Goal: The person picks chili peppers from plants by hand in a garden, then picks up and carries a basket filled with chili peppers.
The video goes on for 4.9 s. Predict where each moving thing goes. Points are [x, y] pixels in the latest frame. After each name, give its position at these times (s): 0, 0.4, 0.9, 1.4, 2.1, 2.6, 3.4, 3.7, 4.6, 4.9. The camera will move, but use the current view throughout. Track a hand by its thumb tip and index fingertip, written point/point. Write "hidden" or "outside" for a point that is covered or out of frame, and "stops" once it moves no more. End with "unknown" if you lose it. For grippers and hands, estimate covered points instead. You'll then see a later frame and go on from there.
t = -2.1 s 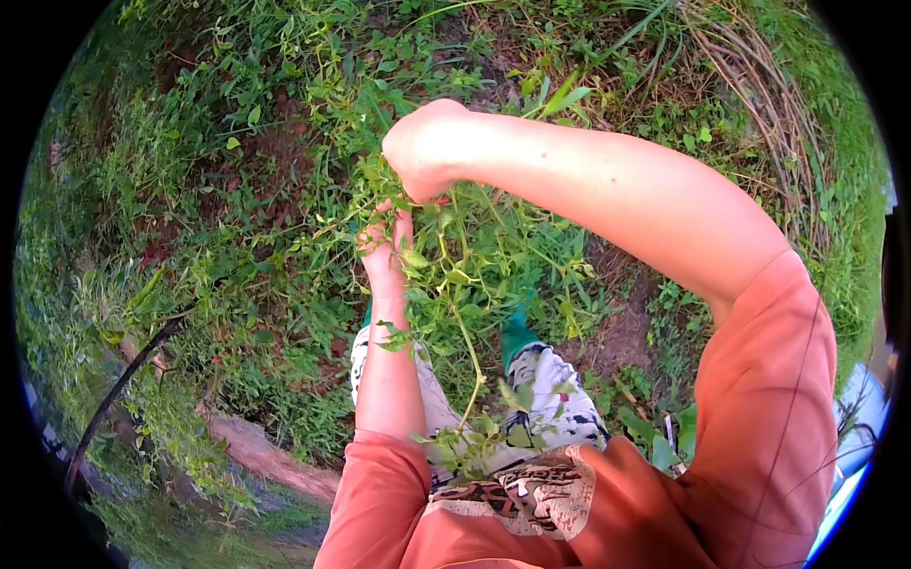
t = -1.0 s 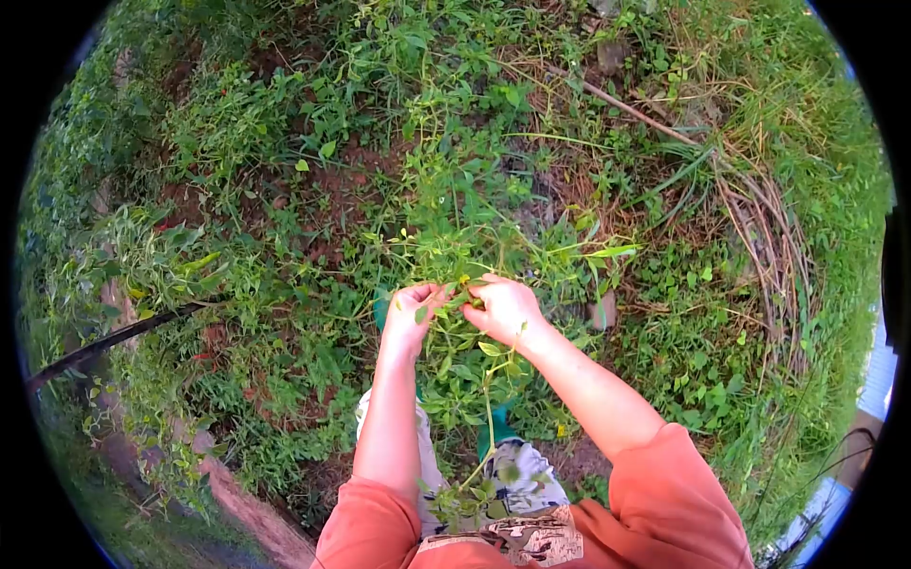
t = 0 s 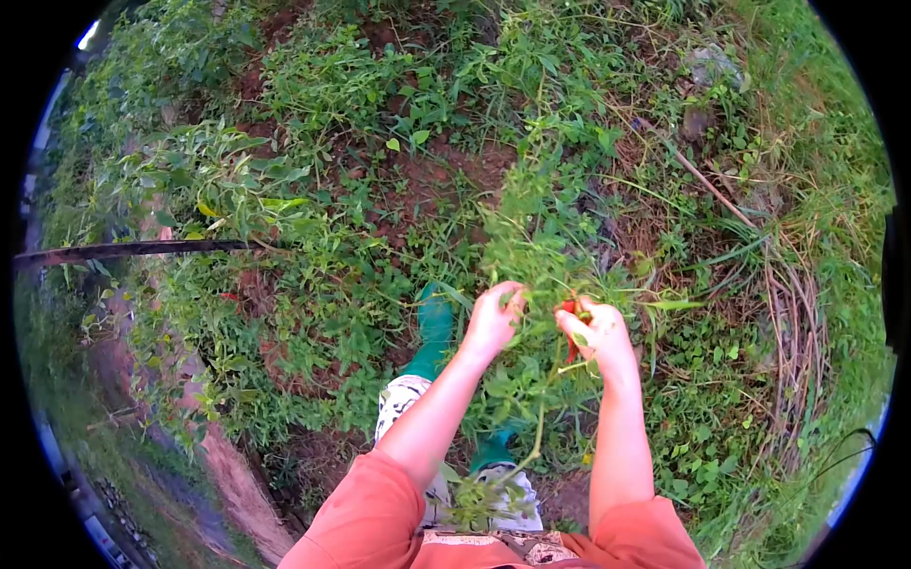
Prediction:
bunch of red chili peppers: [571, 324] [689, 393] [656, 457] [678, 416] [643, 342] [621, 304] [611, 319] [610, 302] [605, 322] [630, 344]
left hand: [524, 296]/[525, 293] [510, 290]/[514, 291] [501, 290]/[504, 279] [483, 274]/[486, 264] [576, 219]/[577, 213] [580, 243]/[577, 238] [643, 302]/[625, 287] [632, 292]/[619, 284] [637, 305]/[628, 299] [635, 294]/[627, 284]
right hand: [563, 316]/[564, 323] [715, 386]/[699, 371] [673, 457]/[665, 443] [692, 409]/[690, 399] [618, 299]/[613, 298] [614, 303]/[611, 298] [613, 321]/[608, 314] [617, 299]/[610, 291] [602, 320]/[599, 322] [642, 340]/[638, 333]

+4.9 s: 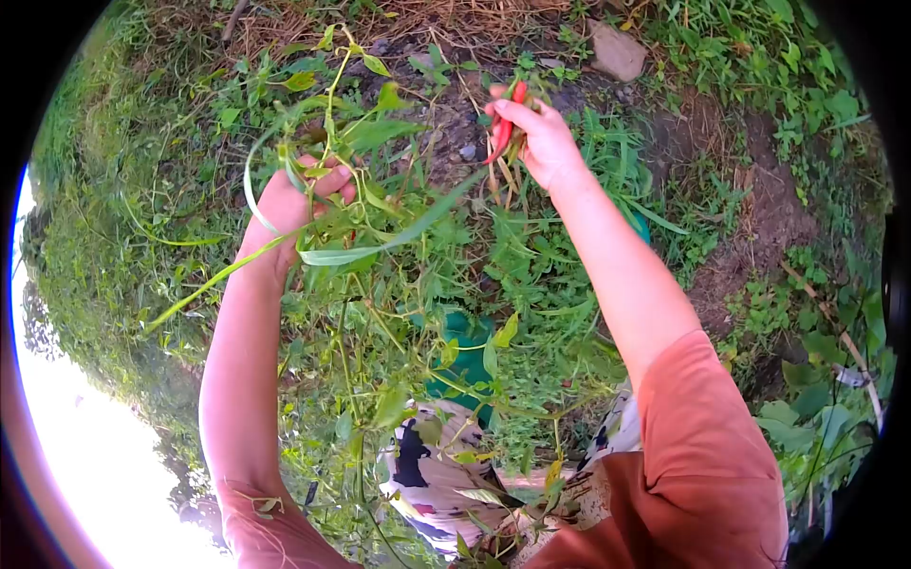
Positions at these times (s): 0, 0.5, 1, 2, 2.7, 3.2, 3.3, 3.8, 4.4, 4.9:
bunch of red chili peppers: [504, 125] [340, 106] [320, 118] [732, 317] [709, 334] [688, 348] [698, 345] [726, 347] hidden outside
left hand: [348, 172]/[345, 168] [280, 158]/[305, 129] [275, 162]/[308, 176] [314, 243]/[323, 232] [321, 255]/[342, 260] [320, 269]/[324, 266] [319, 267]/[325, 268] [227, 255]/[232, 234] outside outside
right hand: [497, 101]/[491, 93] [322, 125]/[315, 105] [309, 159]/[327, 134] [743, 277]/[733, 265] [711, 307]/[710, 305] [694, 324]/[689, 317] [702, 319]/[698, 312] [745, 320]/[736, 310] unknown

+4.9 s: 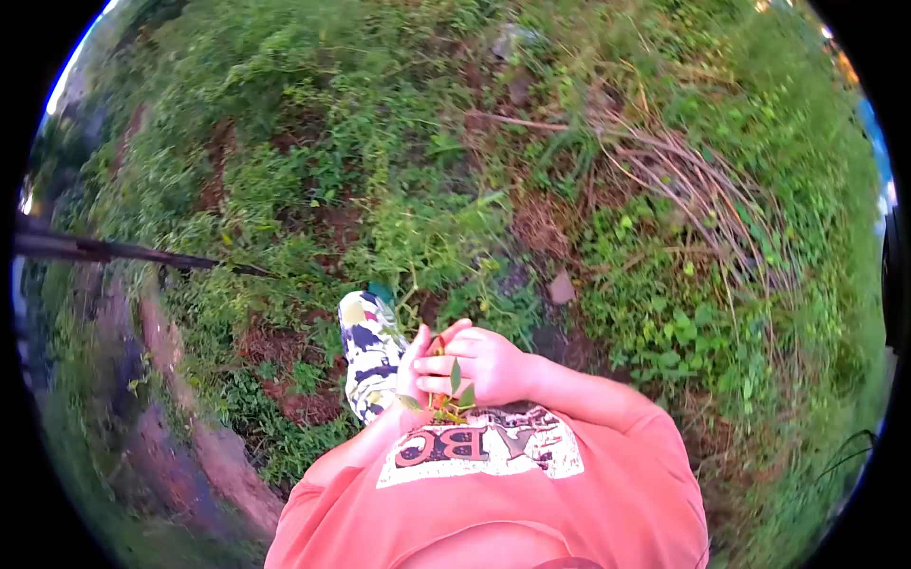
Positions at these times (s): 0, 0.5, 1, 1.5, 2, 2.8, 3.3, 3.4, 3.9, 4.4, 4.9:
bunch of red chili peppers: [443, 381] [497, 423] [451, 450] [424, 474] [523, 432] [665, 224] [576, 51] [557, 29] outside outside outside
left hand: [422, 323]/[462, 322] [479, 365]/[514, 369] [439, 405]/[464, 398] [412, 445]/[442, 439] [526, 401]/[547, 393] [659, 203]/[673, 208] [574, 44]/[586, 48] [552, 24]/[563, 27] outside outside outside
right hand: [451, 390]/[429, 384] [500, 421]/[491, 400] [471, 459]/[448, 424] [459, 471]/[435, 440] [618, 421]/[617, 396] [716, 212]/[709, 204] [642, 40]/[638, 39] [623, 20]/[619, 19] outside outside outside

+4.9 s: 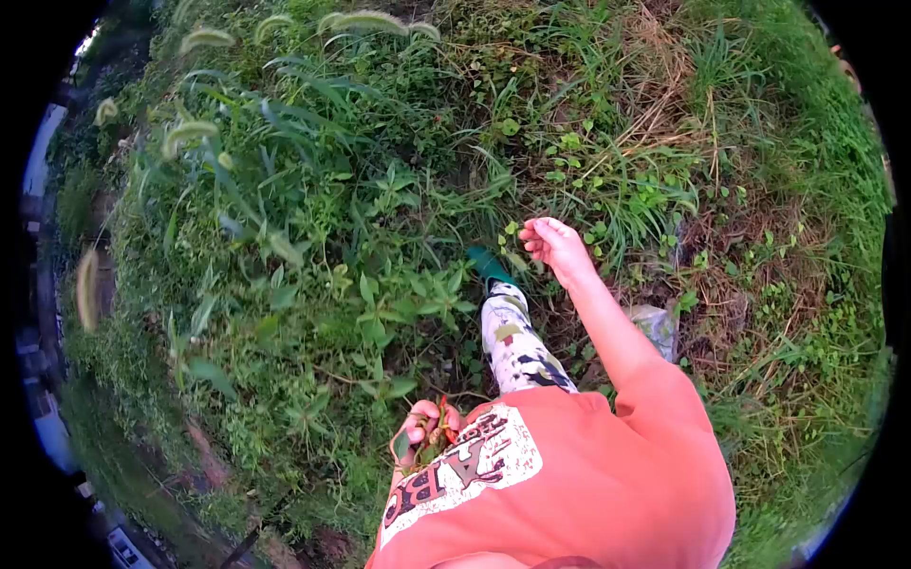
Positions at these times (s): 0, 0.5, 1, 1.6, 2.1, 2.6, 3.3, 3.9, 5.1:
bunch of red chili peppers: [436, 431] hidden hidden hidden hidden hidden hidden [345, 305] [416, 529]
withered brownish chili pepper: hidden hidden hidden hidden hidden hidden hidden [428, 103] [382, 488]
right hand: [537, 221]/[527, 224] [445, 131]/[463, 114] [427, 132]/[421, 122] [446, 115]/[442, 117] [438, 97]/[446, 113] [430, 95]/[431, 101] [428, 111]/[419, 117] [409, 71]/[394, 76] [348, 476]/[334, 478]

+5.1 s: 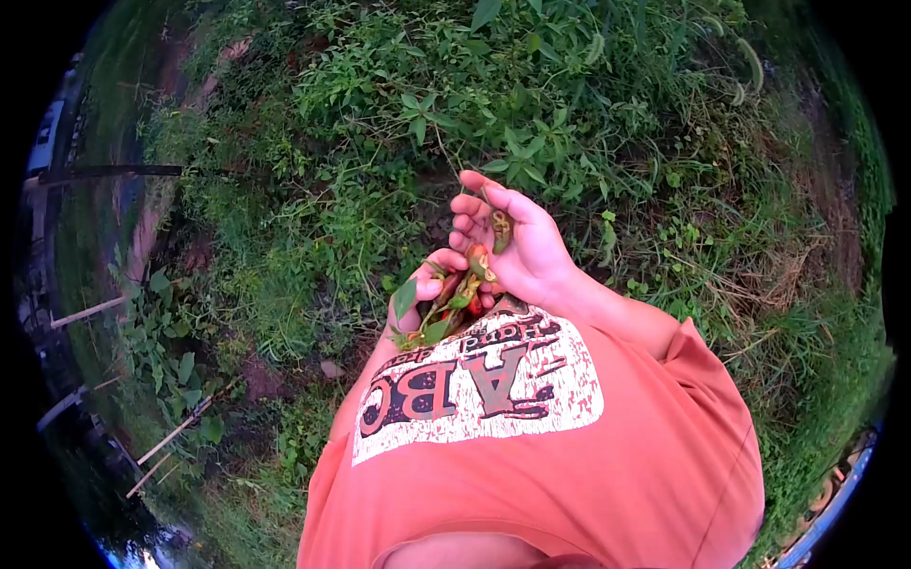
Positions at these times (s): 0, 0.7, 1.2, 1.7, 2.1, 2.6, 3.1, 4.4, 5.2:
bunch of red chili peppers: [455, 296] [467, 300] [521, 278] [439, 294] [397, 361] [333, 392] [327, 437] [254, 468] [247, 492]
left hand: [434, 284]/[461, 259] [447, 289]/[475, 262] [509, 257]/[541, 250] [405, 287]/[420, 254] [371, 367]/[370, 338] [312, 387]/[313, 363] [315, 444]/[307, 424] [254, 475]/[249, 462] [247, 496]/[239, 486]
right hand: [493, 190]/[467, 178] [592, 222]/[578, 215] [632, 375]/[632, 372] [571, 149]/[555, 142] [444, 242]/[433, 241] [392, 307]/[386, 302] [330, 333]/[329, 334] [273, 309]/[278, 304] [284, 310]/[287, 303]

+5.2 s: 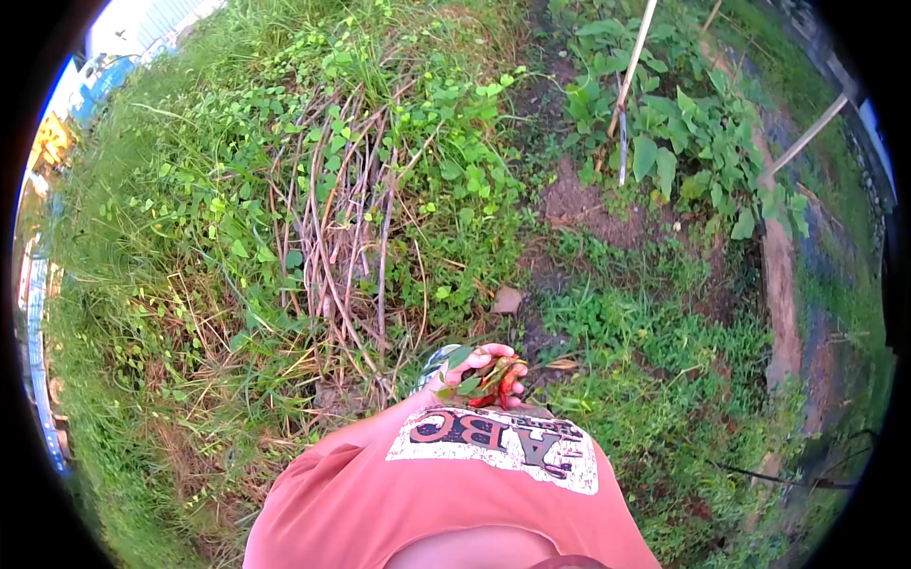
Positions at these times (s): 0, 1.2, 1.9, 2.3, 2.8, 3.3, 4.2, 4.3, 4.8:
bunch of red chili peppers: [491, 381] [638, 157] [676, 150] [725, 173] [783, 202] [816, 230] [872, 315] [877, 314] [881, 292]
left hand: [486, 358]/[511, 351] [640, 149]/[648, 160] [675, 142]/[684, 150] [720, 164]/[728, 171] [782, 194]/[786, 201] [816, 224]/[818, 231] [870, 312]/[870, 318] [876, 310]/[876, 315] [880, 290]/[881, 295]
right hand: [581, 458]/[583, 457] [665, 186]/[659, 186] [706, 206]/[701, 206] [748, 219]/[743, 216] [792, 276]/[789, 276] [818, 296]/[815, 295] [865, 361]/[864, 358] [868, 354]/[867, 351] [874, 339]/[872, 339]

